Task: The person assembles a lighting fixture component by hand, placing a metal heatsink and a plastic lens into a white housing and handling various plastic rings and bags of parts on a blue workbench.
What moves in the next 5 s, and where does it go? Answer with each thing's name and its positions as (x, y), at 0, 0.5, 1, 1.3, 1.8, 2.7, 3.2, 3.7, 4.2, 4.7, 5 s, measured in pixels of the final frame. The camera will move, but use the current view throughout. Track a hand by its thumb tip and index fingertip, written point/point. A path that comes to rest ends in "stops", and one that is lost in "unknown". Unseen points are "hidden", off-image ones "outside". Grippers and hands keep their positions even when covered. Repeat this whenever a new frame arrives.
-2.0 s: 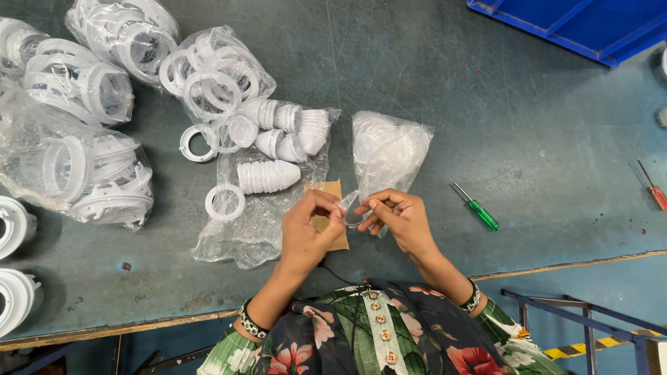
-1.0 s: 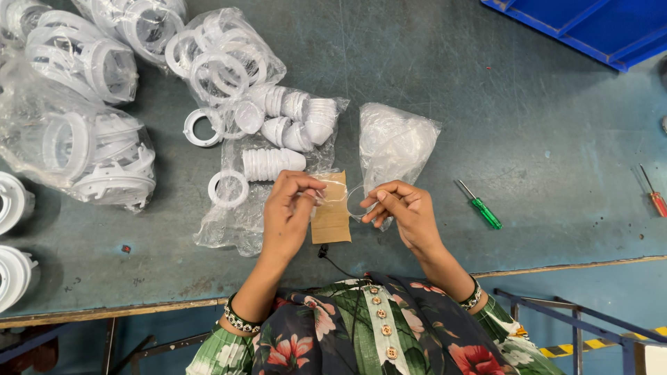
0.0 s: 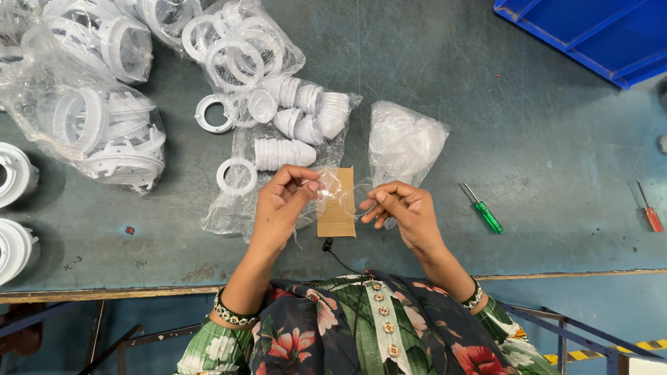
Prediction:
clear round lens: (363, 201) (364, 202) (369, 205) (367, 185) (348, 203) (351, 207) (356, 193) (356, 221) (253, 236) (213, 248) (244, 239)
stack of silver reflector cups: hidden hidden hidden hidden outside outside (485, 139) (468, 162) (482, 165) stops
plastic bag of stacked white cups: (287, 146) (287, 146) (287, 146) (287, 146) (287, 146) (287, 146) (287, 146) (287, 146) (287, 146) (333, 133) (355, 97)
left hand: (315, 186)/(315, 178) (332, 194)/(338, 177) (350, 201)/(356, 198) (345, 183)/(353, 185) (333, 190)/(339, 195) (336, 192)/(342, 197) (344, 179)/(350, 184) (335, 208)/(342, 213) (227, 230)/(237, 226) (185, 248)/(194, 242) (215, 236)/(225, 231)
right hand: (382, 194)/(372, 196) (382, 195)/(373, 195) (389, 196)/(376, 197) (410, 174)/(395, 168) outside outside (460, 156)/(498, 111) (438, 171)/(481, 128) (363, 171)/(373, 128) (331, 152)/(303, 122) (354, 117)/(337, 80)

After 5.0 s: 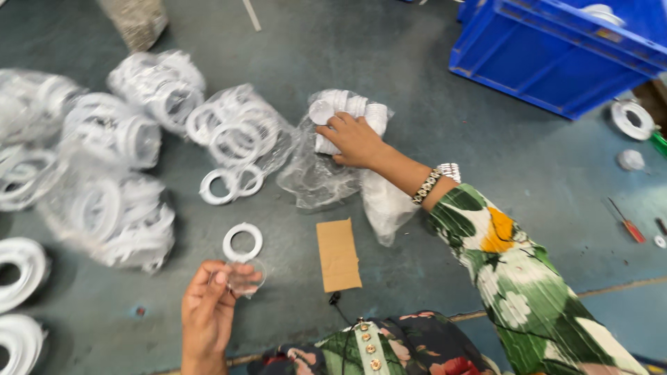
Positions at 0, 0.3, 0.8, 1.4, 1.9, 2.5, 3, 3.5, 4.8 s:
clear round lens: (246, 277) (255, 272) (267, 258) (282, 251) (282, 249) (282, 250) (253, 258) hidden (287, 261)
plastic bag of stacked white cups: (336, 143) (340, 142) (343, 135) (343, 135) (343, 135) (343, 135) (355, 93) (410, 35) (428, 44)
left hand: (219, 276)/(228, 272) (230, 270)/(239, 266) (243, 256)/(252, 253) (261, 247)/(269, 247) (255, 249)/(264, 246) (260, 248)/(269, 247) (233, 254)/(238, 251) (239, 227)/(243, 227) (268, 257)/(276, 257)
right hand: (337, 159)/(318, 131) (339, 160)/(321, 127) (443, 202)/(431, 184) outside (417, 127)/(432, 97) (345, 188)/(326, 158) (348, 124)/(331, 107) (396, 65)/(381, 41) (430, 189)/(448, 158)

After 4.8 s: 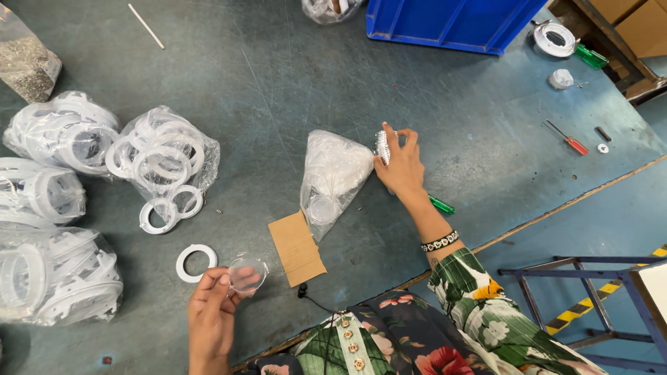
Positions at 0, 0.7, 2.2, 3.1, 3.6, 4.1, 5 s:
clear round lens: (246, 275) (271, 267) (285, 247) (270, 259) hidden hidden (271, 254)
stack of silver reflector cups: (385, 151) (365, 198) (309, 245) (301, 246) (302, 247) (310, 250) (333, 259)
silver reflector cup: hidden hidden hidden hidden hidden (295, 246) (315, 240)
left hand: (224, 278)/(233, 274) (247, 266)/(257, 264) (267, 251)/(274, 249) (278, 251)/(280, 247) (288, 256)/(285, 251) (291, 255)/(285, 248) (275, 252)/(280, 251)
right hand: (377, 160)/(385, 124) (365, 210)/(362, 182) (310, 266)/(308, 230) (302, 268)/(295, 226) (300, 268)/(293, 227) (301, 262)/(290, 227) (326, 239)/(304, 227)

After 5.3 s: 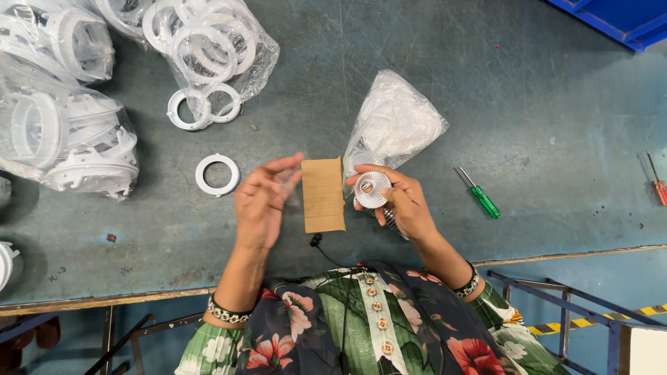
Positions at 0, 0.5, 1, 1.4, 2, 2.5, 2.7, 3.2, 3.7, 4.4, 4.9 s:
silver reflector cup: (372, 190) (366, 189) (365, 192) (359, 189) (362, 187) (368, 194) (369, 194) (360, 196) (346, 195) (398, 171) (472, 65)
left hand: (274, 182)/(275, 188) (344, 200)/(338, 181) (351, 196)/(356, 174) (346, 193)/(353, 176) (358, 200)/(353, 171) (362, 204)/(359, 176) (362, 205)/(359, 175) (350, 196)/(351, 180) (334, 186)/(344, 178) (351, 182)/(358, 165) (344, 167)/(350, 158)
right hand: (385, 190)/(360, 169) (377, 189)/(358, 167) (376, 196)/(362, 167) (371, 194)/(359, 166) (368, 198)/(364, 165) (376, 186)/(359, 180) (375, 186)/(359, 180) (370, 187)/(355, 181) (365, 196)/(350, 173) (385, 196)/(396, 149) (453, 75)/(484, 51)

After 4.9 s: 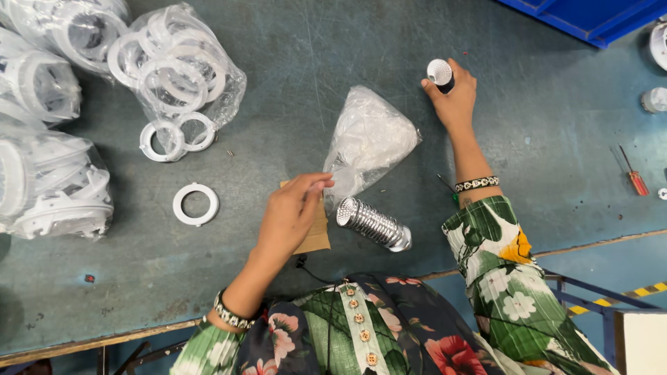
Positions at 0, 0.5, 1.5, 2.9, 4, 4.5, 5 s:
clear round lens: hidden hidden (334, 210) (348, 209) (340, 220) stops
left hand: (320, 186)/(326, 176) (346, 191)/(336, 165) (323, 206)/(324, 203) (333, 210)/(337, 213) (332, 211)/(337, 218) (335, 218)/(330, 217) (316, 214)/(309, 213)
right hand: (423, 84)/(451, 59) (390, 190)/(398, 171) (355, 205)/(347, 194) (357, 222)/(355, 199) (350, 209)/(357, 192) (349, 221)/(347, 211) (354, 209)/(351, 207)

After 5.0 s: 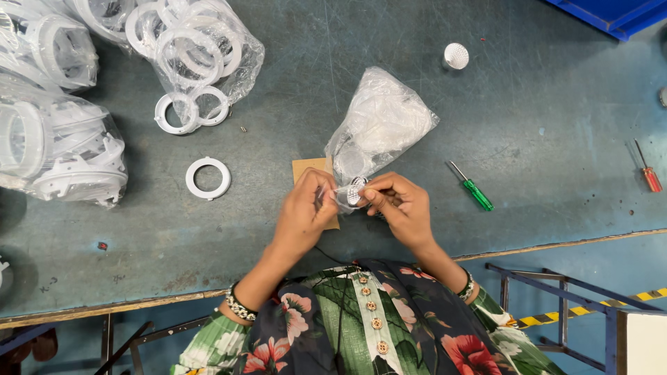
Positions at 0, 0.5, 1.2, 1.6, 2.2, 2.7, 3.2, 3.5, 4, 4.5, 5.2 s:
clear round lens: (352, 198) (365, 201) (356, 207) (351, 206) (346, 199) (358, 202) (352, 221) (340, 216) (311, 206) (316, 207) (328, 215)
stack of silver reflector cups: (379, 200) (379, 200) (379, 200) (379, 200) (379, 200) (379, 200) (379, 200) (379, 200) (361, 195) (361, 195) (365, 189)
silver reflector cup: hidden hidden hidden hidden hidden hidden hidden hidden (357, 191) (352, 191) (347, 212)
left hand: (333, 193)/(326, 192) (314, 193)/(314, 185) (339, 199)/(347, 204) (338, 192)/(340, 201) (327, 187)/(339, 186) (305, 177)/(301, 180) (352, 241)/(349, 196) (350, 236)/(343, 192) (324, 224)/(313, 182) (332, 227)/(321, 183) (351, 237)/(340, 192)
right hand: (370, 192)/(367, 190) (383, 191)/(380, 191) (373, 194)/(368, 193) (358, 207)/(362, 180) (350, 217)/(349, 180) (365, 212)/(352, 179) (360, 223)/(345, 181) (364, 221)/(359, 172) (353, 207)/(359, 171) (350, 213)/(353, 171) (359, 223)/(354, 191)

